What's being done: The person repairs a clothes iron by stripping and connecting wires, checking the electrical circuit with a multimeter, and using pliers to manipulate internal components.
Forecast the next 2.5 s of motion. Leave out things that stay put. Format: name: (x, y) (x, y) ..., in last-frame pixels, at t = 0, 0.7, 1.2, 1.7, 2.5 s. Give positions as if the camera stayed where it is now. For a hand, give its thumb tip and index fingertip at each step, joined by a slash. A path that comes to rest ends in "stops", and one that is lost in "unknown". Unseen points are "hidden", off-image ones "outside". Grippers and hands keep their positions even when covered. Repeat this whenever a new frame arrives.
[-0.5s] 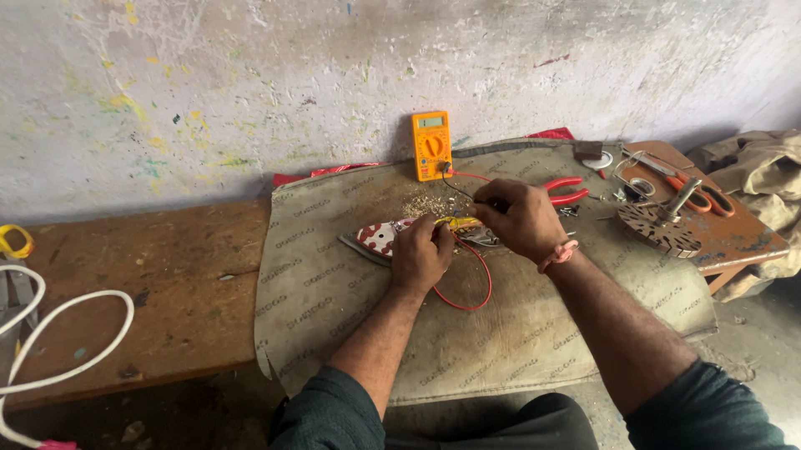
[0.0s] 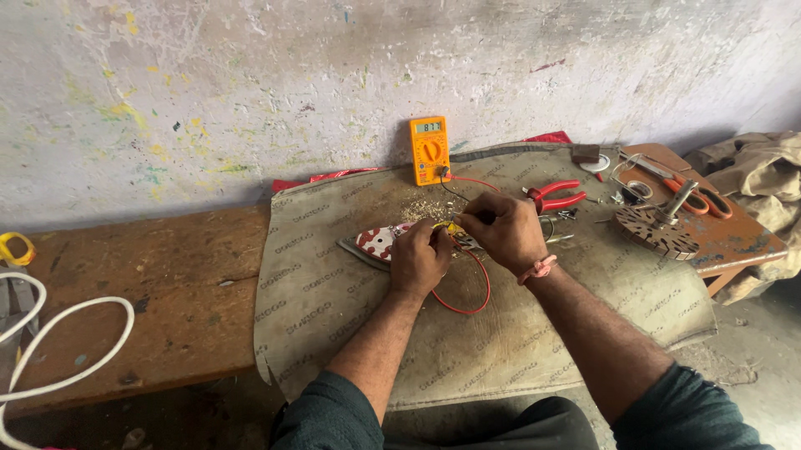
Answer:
red multimeter test lead: (473, 300) (474, 300) (462, 296) (520, 272) (485, 198)
left hand: (444, 230)/(434, 236) (443, 230)/(434, 236) (421, 217)/(416, 219) (407, 298)/(399, 288) (381, 291)/(375, 288)
right hand: (460, 220)/(469, 213) (459, 218)/(471, 214) (472, 272)/(488, 256) (561, 205)/(551, 200) (513, 164)/(527, 144)

